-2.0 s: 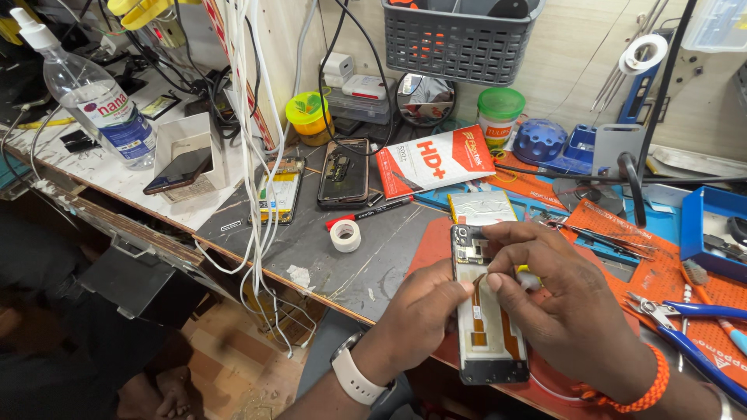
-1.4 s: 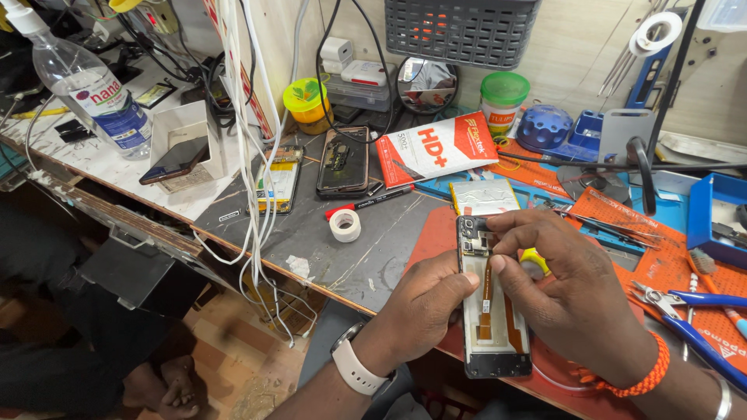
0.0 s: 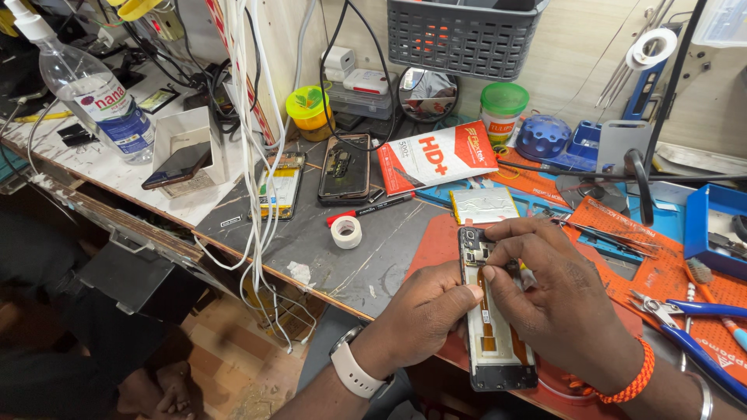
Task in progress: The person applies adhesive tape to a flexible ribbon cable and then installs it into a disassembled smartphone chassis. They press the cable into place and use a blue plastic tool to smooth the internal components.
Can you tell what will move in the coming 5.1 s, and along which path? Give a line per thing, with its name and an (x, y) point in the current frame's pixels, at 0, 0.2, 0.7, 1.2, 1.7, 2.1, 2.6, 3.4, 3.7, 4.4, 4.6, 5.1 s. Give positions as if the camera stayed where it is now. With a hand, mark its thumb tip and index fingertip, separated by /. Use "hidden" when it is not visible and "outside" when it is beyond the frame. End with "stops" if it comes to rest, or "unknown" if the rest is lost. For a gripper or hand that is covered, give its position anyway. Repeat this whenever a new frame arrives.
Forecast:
right hand: (491, 276)/(498, 264) (489, 275)/(496, 263) (488, 277)/(490, 260) (487, 279)/(484, 262) (485, 280)/(482, 259) (483, 281)/(477, 256) (482, 281)/(481, 259) (483, 285)/(479, 261) (482, 284)/(481, 260) (488, 285)/(485, 263) stops

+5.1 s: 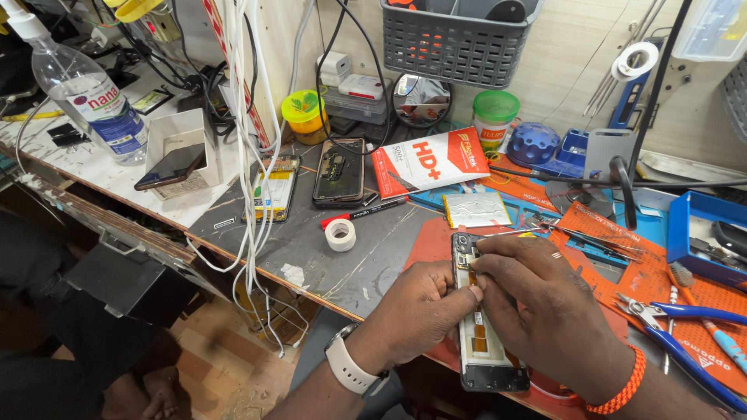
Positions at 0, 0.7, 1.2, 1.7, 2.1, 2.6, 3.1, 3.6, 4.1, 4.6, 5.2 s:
open smartphone chassis: (489, 313) (486, 314) (483, 317) (480, 315) (487, 319) (493, 322) (490, 321) (490, 327) (491, 327) (469, 293) (482, 301)
orange flex ribbon cable: (479, 314) (476, 315) (472, 317) (466, 314) (473, 320) (479, 325) (480, 330) (480, 336) (482, 336) (459, 300) (476, 312)
left hand: (479, 291)/(485, 303) (475, 290)/(482, 303) (471, 295)/(479, 306) (464, 292)/(479, 297) (475, 300)/(490, 302) (483, 308)/(485, 316) (481, 305)/(481, 314) (481, 316)/(482, 322) (481, 316)/(480, 325) (447, 269)/(476, 263) (467, 294)/(480, 295)
right hand: (484, 289)/(479, 267) (479, 289)/(472, 268) (479, 292)/(469, 270) (494, 292)/(475, 269) (488, 269)/(491, 213) (483, 279)/(486, 227) (484, 293)/(476, 248) (486, 292)/(479, 258) (484, 294)/(480, 259) (460, 309)/(457, 250) (473, 285)/(459, 273)

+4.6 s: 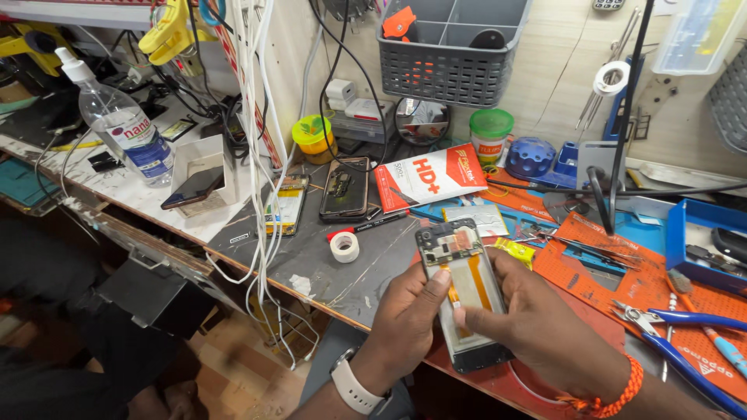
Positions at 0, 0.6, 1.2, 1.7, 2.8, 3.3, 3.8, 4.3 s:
open smartphone chassis: (465, 295) (476, 303) (475, 297) (486, 296) (482, 295) (482, 294) (477, 296) (479, 301)
orange flex ribbon cable: (455, 302) (471, 313) (464, 306) (473, 304) (468, 302) (469, 300) (468, 302) (468, 307)
left hand: (443, 272)/(471, 268) (460, 295)/(476, 297) (467, 290)/(480, 282) (476, 321)/(483, 288) (468, 299)/(480, 291) (469, 290)/(479, 291) (467, 292)/(473, 301) (472, 286)/(478, 296)
right hand: (455, 310)/(454, 256) (467, 287)/(456, 277) (468, 279)/(456, 274) (483, 261)/(472, 260) (486, 260)/(467, 258) (483, 276)/(506, 230) (482, 280)/(488, 270) (481, 277)/(488, 265)

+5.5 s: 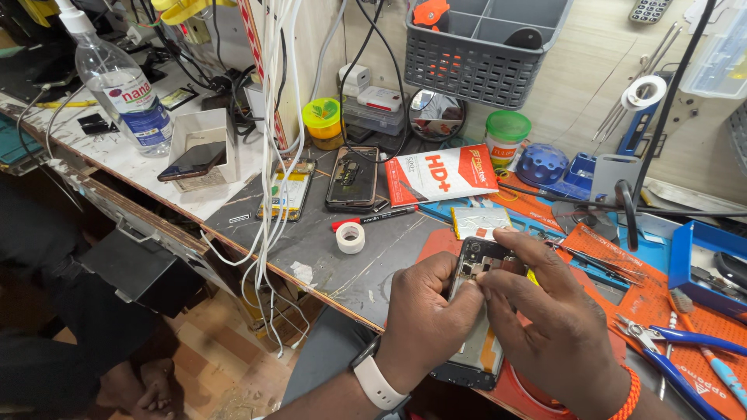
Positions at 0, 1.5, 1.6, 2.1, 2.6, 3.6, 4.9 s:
open smartphone chassis: (477, 313) (460, 317) (462, 318) (470, 321) (484, 323) (479, 307) (436, 264)
orange flex ribbon cable: (470, 316) hidden hidden (463, 326) (471, 324) (462, 307) (423, 272)
left hand: (473, 281)/(461, 300) (473, 284)/(471, 289) (473, 285)/(471, 291) (471, 287)/(472, 290) (481, 292)/(491, 290) (471, 267)/(481, 273) (416, 240)/(429, 227)
right hand: (488, 294)/(489, 277) (494, 303)/(478, 280) (498, 305)/(479, 282) (497, 307)/(480, 283) (492, 281)/(503, 225) (503, 282)/(504, 231) (514, 243)/(522, 223)

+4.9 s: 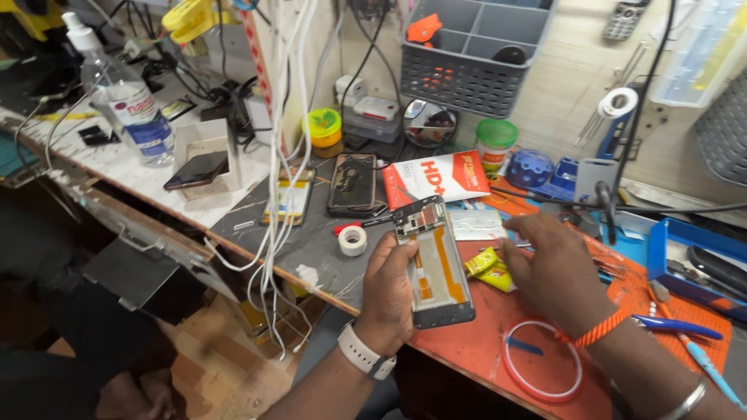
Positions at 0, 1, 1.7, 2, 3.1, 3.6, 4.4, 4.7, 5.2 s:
open smartphone chassis: (432, 262) (419, 289) stops
orange flex ribbon cable: (420, 271) (409, 290) stops
silver phone battery with yellow edges: (476, 224) (475, 203) (472, 209) (424, 208) (494, 330) (483, 336) stops
blue-handled cutting pliers: (663, 329) (663, 329) (663, 329) (663, 329) (682, 316) (550, 331) (527, 393) (528, 359) (526, 359)
left hand: (411, 242)/(423, 229) (452, 254)/(418, 216) (468, 217)/(459, 209) (420, 201)/(421, 194) (492, 376)/(474, 338) (507, 371)/(502, 346) (470, 375)/(468, 297) (464, 366)/(461, 318) (465, 362)/(464, 298)
right hand: (502, 243)/(508, 224) (483, 211)/(487, 198) (481, 230)/(476, 216) (500, 214)/(499, 217) (689, 347)/(696, 330) (615, 374)/(569, 350) (556, 404)/(515, 353) (553, 382)/(517, 337) (548, 371)/(515, 337)

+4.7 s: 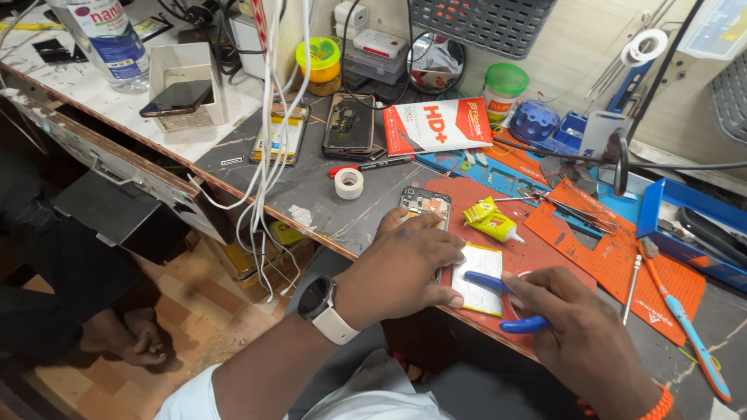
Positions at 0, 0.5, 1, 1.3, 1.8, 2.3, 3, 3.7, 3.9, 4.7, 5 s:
blue-handled cutting pliers: (519, 304) (518, 304) (523, 301) (522, 270) (523, 284) (525, 312) (525, 298) (540, 337) (517, 323) (493, 319) (517, 308)
left hand: (457, 310)/(456, 264) (458, 306)/(462, 244) (461, 303)/(456, 235) (462, 302)/(454, 230) (465, 303)/(453, 218) (464, 305)/(452, 213) (462, 308)/(454, 214) (463, 311)/(452, 218) stops
right hand: (539, 326)/(510, 284) (537, 316)/(509, 283) (527, 304)/(512, 281) (527, 281)/(518, 264) (513, 285)/(515, 270) (533, 319)/(510, 289) (530, 309)/(515, 286) (538, 337)/(544, 313) (511, 335)/(514, 312) (485, 329)/(488, 304) (507, 319)/(510, 299)

